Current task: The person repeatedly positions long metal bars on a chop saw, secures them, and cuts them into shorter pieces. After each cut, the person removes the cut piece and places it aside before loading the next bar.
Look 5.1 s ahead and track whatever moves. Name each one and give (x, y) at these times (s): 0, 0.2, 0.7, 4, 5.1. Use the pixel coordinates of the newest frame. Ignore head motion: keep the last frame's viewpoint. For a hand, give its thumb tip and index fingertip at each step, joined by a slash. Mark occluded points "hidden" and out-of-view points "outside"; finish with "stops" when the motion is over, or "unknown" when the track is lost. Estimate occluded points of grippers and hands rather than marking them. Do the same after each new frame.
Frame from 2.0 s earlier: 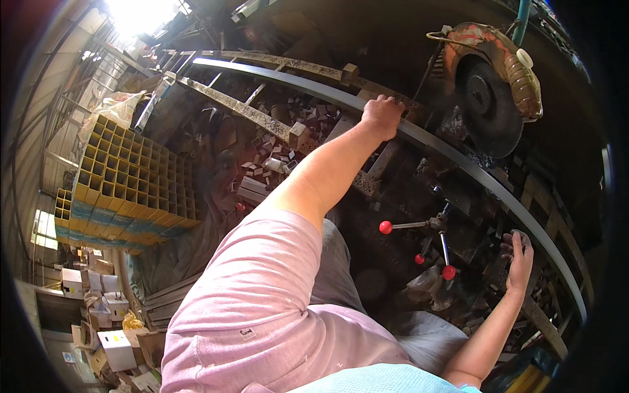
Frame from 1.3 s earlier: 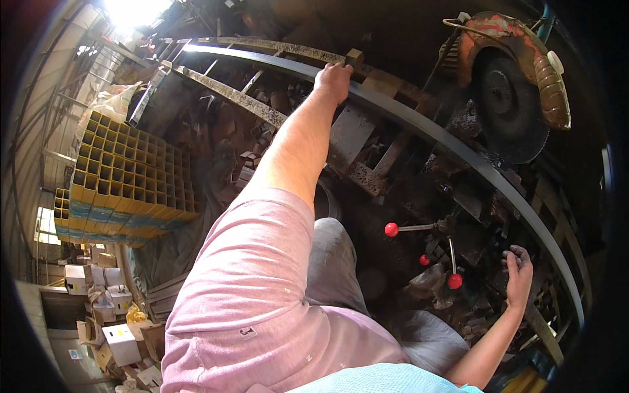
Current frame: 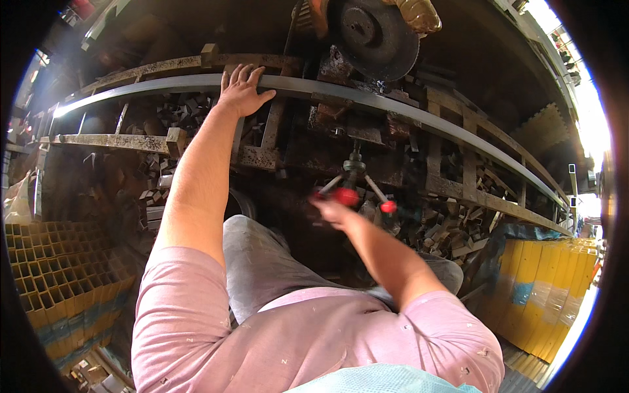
orange chop saw head with teal lever: (374, 22) (374, 22) (374, 22) hidden (386, 48)
left hand: (268, 95)/(255, 68) (268, 94)/(255, 69) (289, 104)/(263, 75) (342, 203)/(320, 190) (341, 202)/(321, 188)
right hand: (314, 197)/(310, 200) (300, 180)/(294, 189) (355, 198)/(376, 196) unknown

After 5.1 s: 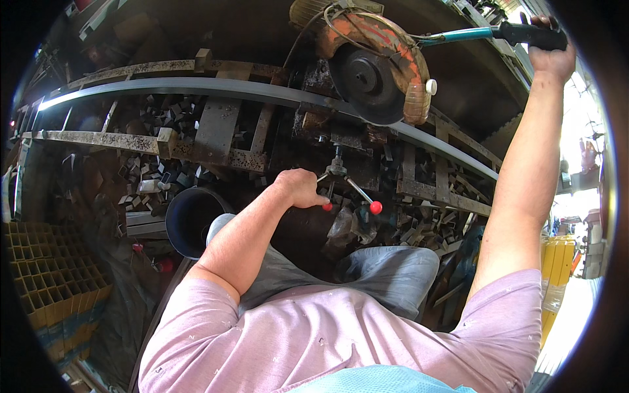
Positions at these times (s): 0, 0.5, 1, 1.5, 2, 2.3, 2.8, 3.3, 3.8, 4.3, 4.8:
orange chop saw head with teal lever: (375, 65) (375, 68) (377, 74) (376, 79) (376, 79) (376, 79) (376, 79) (376, 79) (375, 81) (372, 66) (363, 33)

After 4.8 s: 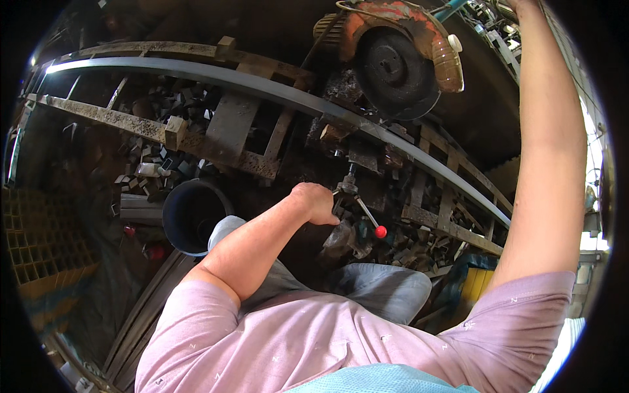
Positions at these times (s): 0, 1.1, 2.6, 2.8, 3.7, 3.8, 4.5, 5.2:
long gray square metal tube: (244, 82) (244, 82) (243, 80) (229, 87) (201, 96) (216, 89) (238, 97) (319, 25)
three-spoke vise handle with red knobs: (348, 186) (302, 176) (351, 191) stops
left hand: (339, 225)/(317, 209) (330, 203)/(327, 197) (246, 71)/(251, 74) (254, 94)/(256, 95) (203, 117)/(239, 113) (207, 131)/(269, 117) (267, 257)/(324, 211) (324, 48)/(365, 63)

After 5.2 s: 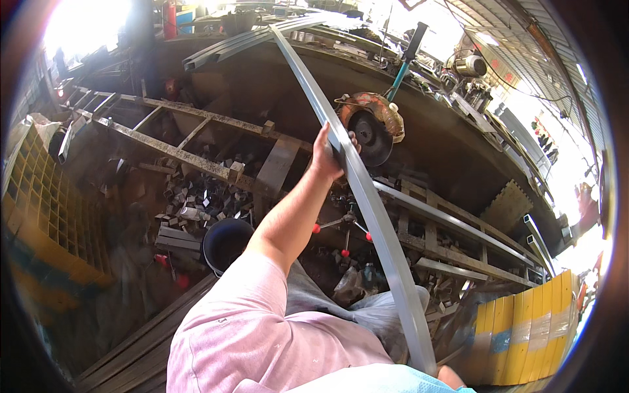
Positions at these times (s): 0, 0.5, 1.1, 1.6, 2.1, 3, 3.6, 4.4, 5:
long gray square metal tube: (324, 113) (323, 101) (246, 99) (211, 80) (270, 31) stops
shorter gray square metal tube: (462, 226) (462, 226) (462, 226) (462, 226) (462, 226) (457, 219) (465, 224) (464, 245) (386, 240)
left hand: (326, 122)/(346, 128) (344, 216)/(345, 175) (233, 205)/(209, 188) (159, 132)/(157, 128) (289, 138)/(296, 151) (270, 265)/(257, 259) (354, 237)/(356, 225) (281, 206)/(291, 189) (202, 268)/(209, 244)
right hand: outside/(418, 387) (379, 250)/(378, 257) (258, 166)/(243, 192) (405, 247)/(381, 259) (401, 257)/(377, 266) (420, 207)/(413, 207) (427, 211)/(419, 213) (467, 249)/(453, 236) (441, 218)/(423, 216)

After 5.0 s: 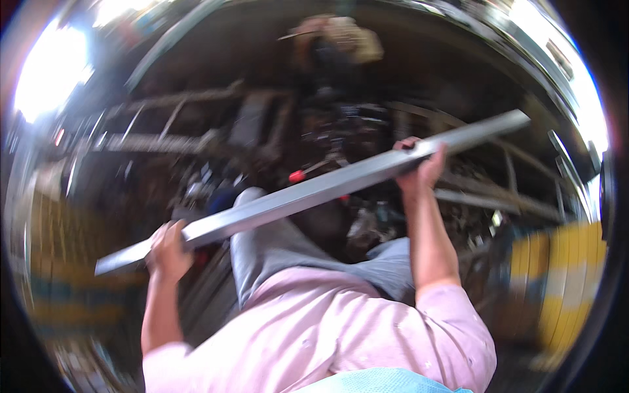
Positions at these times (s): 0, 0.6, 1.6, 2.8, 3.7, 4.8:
shorter gray square metal tube: (314, 192) (237, 271) (188, 300) hidden hidden hidden
long gray square metal tube: (575, 186) (575, 186) (575, 186) (575, 186) (572, 177) (556, 184)
left hand: (185, 247)/(183, 223) (208, 303)/(202, 289) (192, 305)/(189, 289) (267, 250)/(255, 251) (265, 227)/(251, 231) (287, 232)/(272, 234)
right hand: (442, 142)/(416, 143) (455, 71)/(430, 68) (249, 276)/(231, 259) (503, 156)/(485, 156) (569, 175)/(555, 172) (470, 158)/(456, 154)

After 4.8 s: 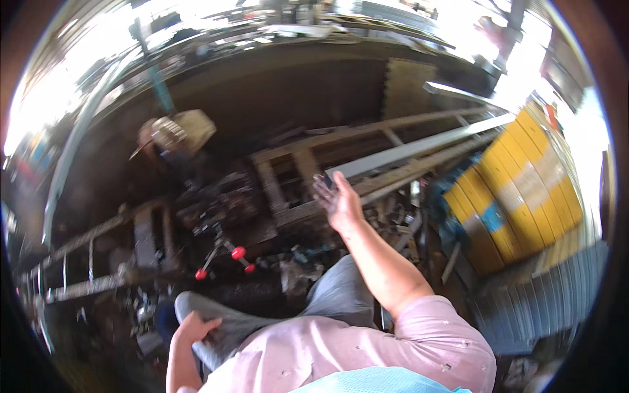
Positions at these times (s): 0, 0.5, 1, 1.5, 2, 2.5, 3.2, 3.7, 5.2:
long gray square metal tube: (432, 143) (383, 165) (320, 165) (302, 154) (293, 159) (302, 158) (303, 160) (305, 160) (301, 166)
left hand: (221, 322)/(212, 329) (212, 333)/(211, 337) (213, 329)/(206, 333) (207, 327)/(202, 340) (204, 329)/(201, 342) (206, 328)/(203, 340) (207, 283)/(199, 283) (260, 254)/(246, 245) (194, 250)/(203, 254)
right hand: (337, 172)/(325, 175) (377, 155)/(353, 158) (305, 156)/(294, 168) (286, 156)/(284, 171) (268, 173)/(275, 188) (273, 168)/(292, 160) (268, 173)/(287, 166) (268, 172)/(288, 163) (280, 171)/(300, 154)

